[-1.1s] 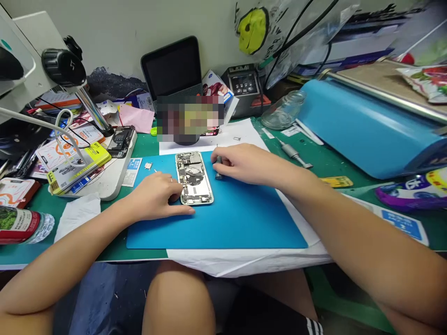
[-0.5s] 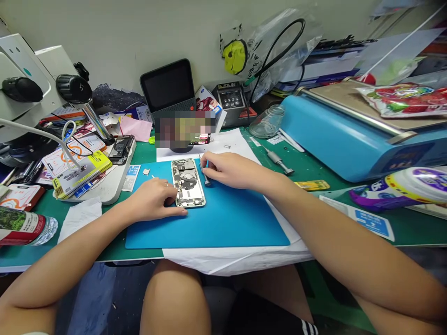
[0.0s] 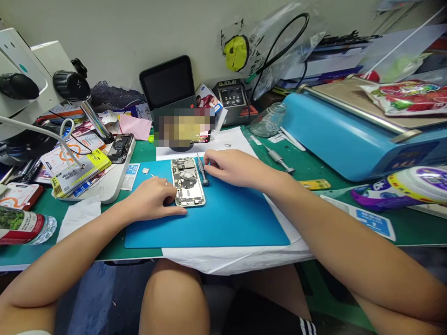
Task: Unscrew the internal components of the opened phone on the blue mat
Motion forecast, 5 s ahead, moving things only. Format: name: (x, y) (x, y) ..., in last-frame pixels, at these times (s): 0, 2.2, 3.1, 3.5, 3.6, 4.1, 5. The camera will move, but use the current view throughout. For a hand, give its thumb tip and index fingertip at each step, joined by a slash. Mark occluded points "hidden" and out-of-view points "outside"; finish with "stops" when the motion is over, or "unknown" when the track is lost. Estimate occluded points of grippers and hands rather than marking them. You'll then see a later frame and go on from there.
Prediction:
light gray precision screwdriver: (202, 170) (209, 144) (198, 168) (197, 169) (196, 169) (191, 176) (188, 178)
left hand: (188, 214)/(166, 206) (199, 249)/(215, 238) (193, 267)/(212, 231) stops
right hand: (208, 166)/(209, 168) (218, 147)/(215, 143) (198, 179)/(201, 149) (196, 180)/(198, 151) (196, 181)/(197, 152) (191, 187)/(188, 161) (189, 188)/(185, 165)

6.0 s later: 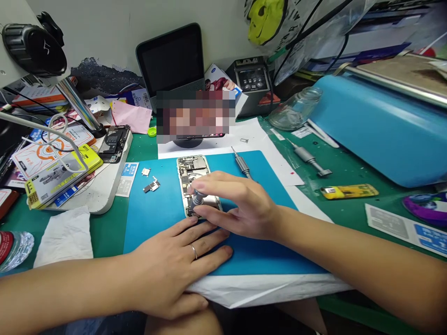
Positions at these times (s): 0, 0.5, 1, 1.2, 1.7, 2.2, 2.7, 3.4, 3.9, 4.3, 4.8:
light gray precision screwdriver: (197, 198) (198, 196) (199, 198) (198, 197) (199, 196) (200, 195) (200, 194) (204, 186) (212, 178) (211, 187) (212, 187)
left hand: (210, 305)/(232, 253) (210, 305)/(232, 252) (209, 304)/(232, 252) (209, 305)/(232, 253) (211, 306)/(232, 253) (210, 304)/(231, 251) (209, 304)/(232, 252) (210, 306)/(232, 252) (201, 243)/(200, 231) (190, 210)/(188, 210) (188, 209)/(188, 211)
right hand: (198, 210)/(191, 190) (201, 205)/(193, 188) (200, 208)/(194, 192) (202, 206)/(195, 191) (208, 201)/(195, 188) (201, 205)/(195, 184) (202, 205)/(196, 178) (200, 200)/(201, 169) (204, 192)/(216, 159) (203, 201)/(220, 171) (205, 201)/(227, 169)

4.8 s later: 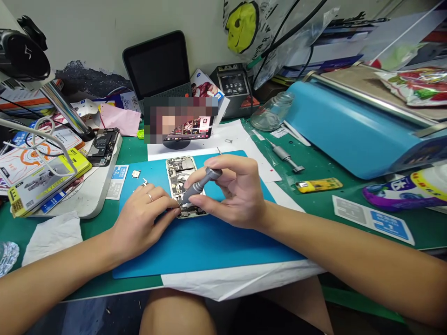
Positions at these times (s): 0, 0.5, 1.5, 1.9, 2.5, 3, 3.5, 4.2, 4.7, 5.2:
light gray precision screwdriver: (197, 187) (230, 155) (220, 152) (211, 180) (208, 173) (219, 172) stops
dark gray precision screwdriver: (219, 152) (219, 152) (219, 152) (219, 152) (219, 152) (219, 152) (233, 167) hidden hidden (196, 191)
left hand: (177, 209)/(177, 211) (169, 198)/(162, 201) (180, 219)/(159, 225) stops
right hand: (191, 200)/(206, 170) (217, 163)/(226, 134) (214, 159)/(209, 155) (214, 180)/(209, 187) (218, 164)/(222, 158) (225, 161)/(221, 167) (223, 156)/(215, 161) (219, 164)/(214, 140) (208, 172)/(208, 139) (193, 201)/(187, 180)

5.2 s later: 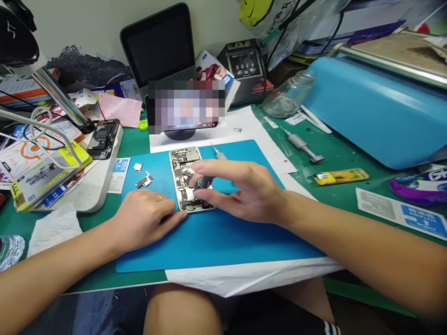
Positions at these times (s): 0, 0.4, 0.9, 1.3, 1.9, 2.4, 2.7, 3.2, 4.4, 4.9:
dark gray precision screwdriver: (203, 182) (198, 188) (199, 190) (199, 191) (202, 188) (200, 189) (200, 188) (202, 188) (201, 184) (208, 177)
right hand: (197, 194)/(190, 172) (194, 198)/(185, 182) (196, 201)/(188, 187) (200, 197)/(187, 190) (200, 197)/(196, 187) (200, 194)/(193, 185) (201, 192)/(193, 183) (198, 195)/(193, 183) (198, 193)/(190, 174) (202, 188)/(194, 167)

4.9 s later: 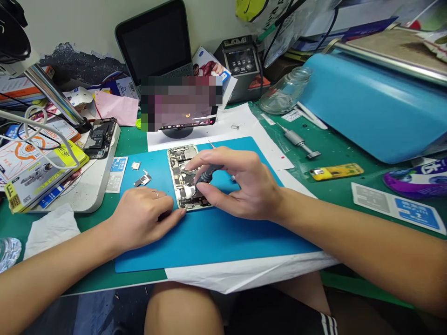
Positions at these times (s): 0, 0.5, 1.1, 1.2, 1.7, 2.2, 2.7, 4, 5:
dark gray precision screwdriver: (206, 174) (204, 178) (206, 176) (213, 170) (232, 146) (246, 130) (229, 134) (206, 167) (187, 187)
left hand: (182, 209)/(162, 219) (180, 202)/(178, 194) (173, 201)/(170, 205) (170, 199)/(165, 206) (168, 198)/(161, 204) (172, 204)/(165, 210) (187, 227)/(192, 212) (191, 229)/(187, 205) (191, 228)/(185, 211)
right hand: (200, 186)/(192, 164) (200, 191)/(201, 168) (202, 190)/(206, 167) (205, 183)/(212, 157) (218, 152)/(227, 115) (226, 136)/(236, 98) (223, 137)/(211, 135) (193, 182)/(194, 146) (182, 199)/(171, 176)

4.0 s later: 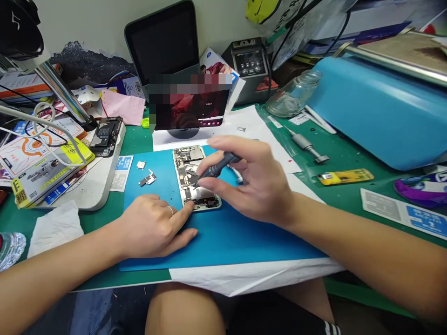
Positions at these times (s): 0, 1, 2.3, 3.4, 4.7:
dark gray precision screwdriver: (216, 167) (195, 187) (188, 187) (192, 183) (197, 179)
left hand: (196, 230)/(191, 206) (196, 229)/(190, 211) (195, 229)/(181, 221) (197, 228)/(188, 212) (179, 201)/(182, 199)
right hand: (201, 182)/(205, 146) (189, 199)/(181, 176) (188, 189)/(169, 171) (191, 190)/(175, 163) (191, 191)/(182, 158)

